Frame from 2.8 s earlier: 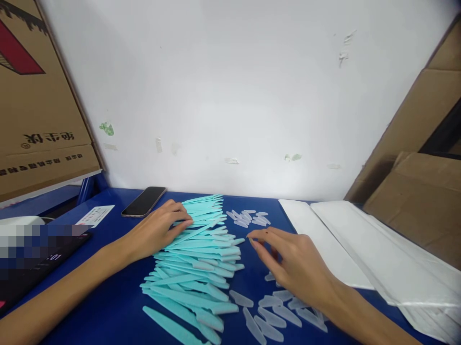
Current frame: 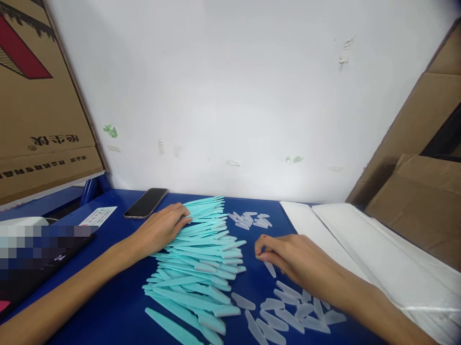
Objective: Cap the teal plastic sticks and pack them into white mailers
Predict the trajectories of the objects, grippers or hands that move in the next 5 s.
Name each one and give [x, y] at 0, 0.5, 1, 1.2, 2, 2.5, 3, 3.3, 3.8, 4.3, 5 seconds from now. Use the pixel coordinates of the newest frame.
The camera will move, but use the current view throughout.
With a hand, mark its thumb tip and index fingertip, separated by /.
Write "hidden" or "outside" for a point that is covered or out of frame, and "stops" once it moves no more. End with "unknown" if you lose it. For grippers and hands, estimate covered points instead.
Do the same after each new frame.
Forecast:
teal plastic stick: [202, 218] [205, 216] [226, 230] [228, 233] [222, 247] [225, 248] hidden hidden hidden hidden hidden
translucent plastic cap: [269, 267] [264, 241] [262, 238] [260, 237] [245, 252] [245, 252] hidden hidden hidden hidden hidden
teal plastic stick: hidden hidden hidden hidden hidden hidden hidden hidden hidden [203, 220] [221, 231]
translucent plastic cap: hidden hidden hidden hidden hidden hidden hidden [289, 288] [289, 288] [282, 279] [264, 247]
left hand: [192, 217]/[188, 222] [195, 219]/[195, 220] [202, 232]/[210, 231] [203, 233]/[212, 232] [207, 245]/[219, 247] [208, 246]/[221, 246] [196, 231]/[196, 235] [191, 221]/[188, 223] [193, 224]/[188, 228] [192, 216]/[190, 218] [203, 236]/[205, 236]
right hand: [262, 252]/[260, 257] [266, 243]/[249, 231] [265, 241]/[253, 215] [264, 241]/[253, 216] [256, 256]/[241, 244] [251, 259]/[235, 241] [260, 245]/[245, 231] [261, 248]/[258, 249] [277, 279]/[276, 282] [288, 283]/[284, 280] [264, 248]/[266, 248]

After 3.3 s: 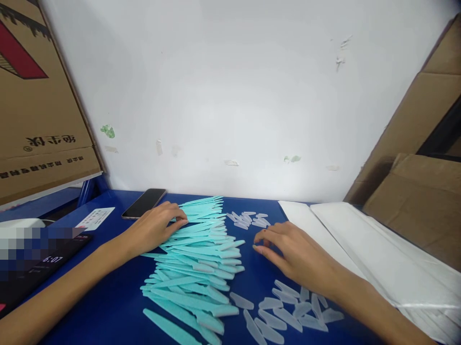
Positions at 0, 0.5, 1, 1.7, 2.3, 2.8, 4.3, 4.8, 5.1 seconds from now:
teal plastic stick: hidden hidden [201, 220] [219, 231] [225, 237] [224, 248] hidden hidden hidden
translucent plastic cap: [287, 288] [287, 288] [281, 278] [262, 247] [256, 240] [247, 249] hidden hidden hidden
left hand: [189, 221]/[187, 223] [192, 224]/[186, 228] [191, 216]/[188, 219] [202, 236]/[204, 236] [204, 240]/[207, 242] [209, 250]/[217, 251] [188, 221]/[188, 226] [193, 223]/[192, 227] [200, 225]/[193, 228]
right hand: [260, 248]/[257, 249] [276, 278]/[274, 281] [286, 283]/[282, 279] [262, 247]/[264, 248] [258, 242]/[250, 241] [262, 251]/[244, 246] [262, 271]/[258, 262] [269, 264]/[265, 266] [267, 263]/[265, 266]

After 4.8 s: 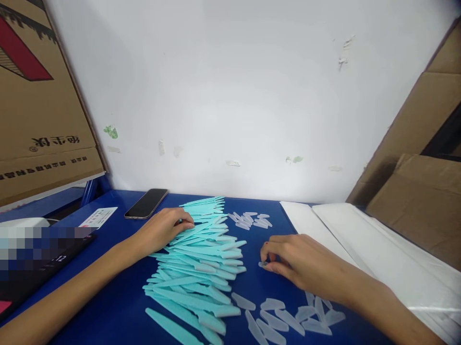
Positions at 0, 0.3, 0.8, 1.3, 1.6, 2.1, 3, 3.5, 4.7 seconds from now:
teal plastic stick: hidden hidden hidden hidden hidden [204, 220] [219, 222] [228, 238] [228, 248]
translucent plastic cap: [264, 265] [264, 265] [264, 266] [266, 268] [267, 268] [266, 267] [259, 248] [258, 247] [255, 256]
left hand: [195, 223]/[194, 227] [201, 225]/[194, 228] [199, 228]/[201, 232] [193, 218]/[192, 219] [189, 219]/[188, 221] [188, 218]/[188, 222] [202, 222]/[205, 223] [207, 231]/[213, 235] [208, 235]/[216, 243]
right hand: [270, 265]/[267, 267] [269, 263]/[267, 267] [267, 263]/[264, 267] [266, 263]/[268, 271] [268, 261]/[269, 271] [266, 260]/[269, 269] [265, 249]/[259, 240] [261, 248]/[268, 247] [277, 260]/[271, 269]

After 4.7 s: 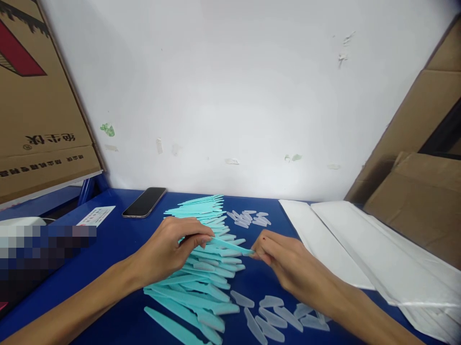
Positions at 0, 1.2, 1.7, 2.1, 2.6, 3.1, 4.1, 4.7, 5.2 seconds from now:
teal plastic stick: hidden hidden hidden [200, 212] [208, 205] [224, 225] [231, 225] [234, 229] [230, 235]
translucent plastic cap: hidden [320, 292] [320, 292] [320, 290] [279, 234] [261, 230] [265, 227] [262, 228] [255, 235]
left hand: [207, 234]/[215, 242] [186, 218]/[186, 219] [184, 216]/[183, 221] [187, 212]/[185, 215] [189, 210]/[197, 208] [196, 223]/[208, 223] [200, 223]/[212, 224] [203, 231]/[221, 225] [202, 234]/[222, 230]
right hand: [277, 258]/[270, 267] [286, 235]/[299, 244] [311, 267]/[307, 278] [332, 281]/[328, 290] [283, 236]/[283, 239] [263, 231]/[258, 231] [266, 224]/[264, 223] [262, 229]/[260, 224] [256, 234]/[252, 225]

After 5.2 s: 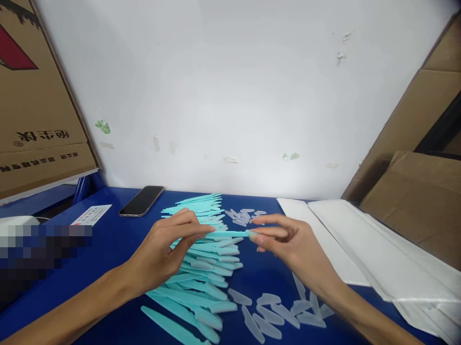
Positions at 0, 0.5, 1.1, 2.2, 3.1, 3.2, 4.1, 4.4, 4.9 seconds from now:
teal plastic stick: [228, 234] [220, 243] [215, 245] hidden hidden hidden hidden hidden hidden
translucent plastic cap: [252, 234] [243, 242] [236, 246] hidden hidden hidden hidden hidden hidden
teal plastic stick: hidden hidden hidden hidden hidden hidden [196, 212] [204, 207] [222, 218]
translucent plastic cap: hidden hidden hidden [269, 299] [264, 293] [262, 290] [255, 238] [260, 226] [255, 222]
left hand: [199, 233]/[219, 229] [204, 238]/[212, 241] [200, 229]/[204, 233] [194, 217]/[199, 217] [182, 215]/[182, 217] [183, 215]/[183, 216] [184, 208]/[185, 209] [185, 205]/[187, 208] [193, 214]/[195, 217]
right hand: [253, 232]/[250, 223] [249, 240]/[242, 225] [247, 245]/[236, 241] [257, 239]/[246, 235] [258, 300]/[263, 292] [257, 299]/[262, 291] [256, 242]/[247, 236] [266, 226]/[255, 229] [266, 225]/[250, 217]

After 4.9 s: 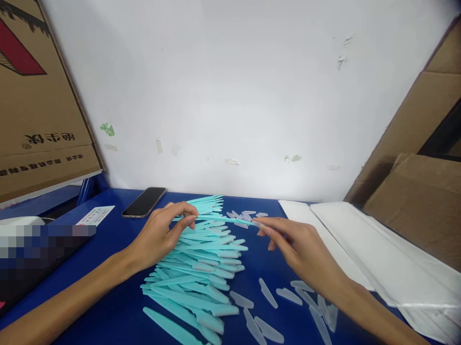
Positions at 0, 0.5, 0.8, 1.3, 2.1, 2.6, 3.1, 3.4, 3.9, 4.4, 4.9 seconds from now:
teal plastic stick: [224, 219] [226, 232] [228, 233] [220, 234] hidden hidden hidden hidden hidden hidden hidden
translucent plastic cap: [257, 224] [254, 236] [253, 239] [237, 234] hidden hidden hidden hidden hidden hidden hidden
teal plastic stick: hidden hidden hidden hidden hidden hidden [197, 207] [204, 215] [220, 234] [225, 238] [224, 251]
translucent plastic cap: [268, 292] [268, 292] [268, 292] [268, 292] [268, 292] [259, 289] [258, 283] [252, 264] [254, 236] [250, 239] [243, 254]
left hand: [195, 216]/[198, 219] [201, 226]/[205, 231] [199, 227]/[206, 230] [200, 231]/[205, 236] [188, 219]/[189, 219] [184, 215]/[184, 219] [185, 206]/[185, 208] [191, 214]/[193, 215] [203, 237]/[209, 233] [205, 237]/[209, 237] [210, 251]/[221, 251]
right hand: [268, 227]/[252, 219] [260, 238]/[244, 232] [259, 241]/[241, 236] [258, 233]/[255, 237] [267, 281]/[278, 291] [269, 286]/[278, 298] [268, 286]/[272, 294] [260, 265]/[260, 272] [260, 241]/[253, 237] [261, 243]/[253, 240] [253, 258]/[244, 254]

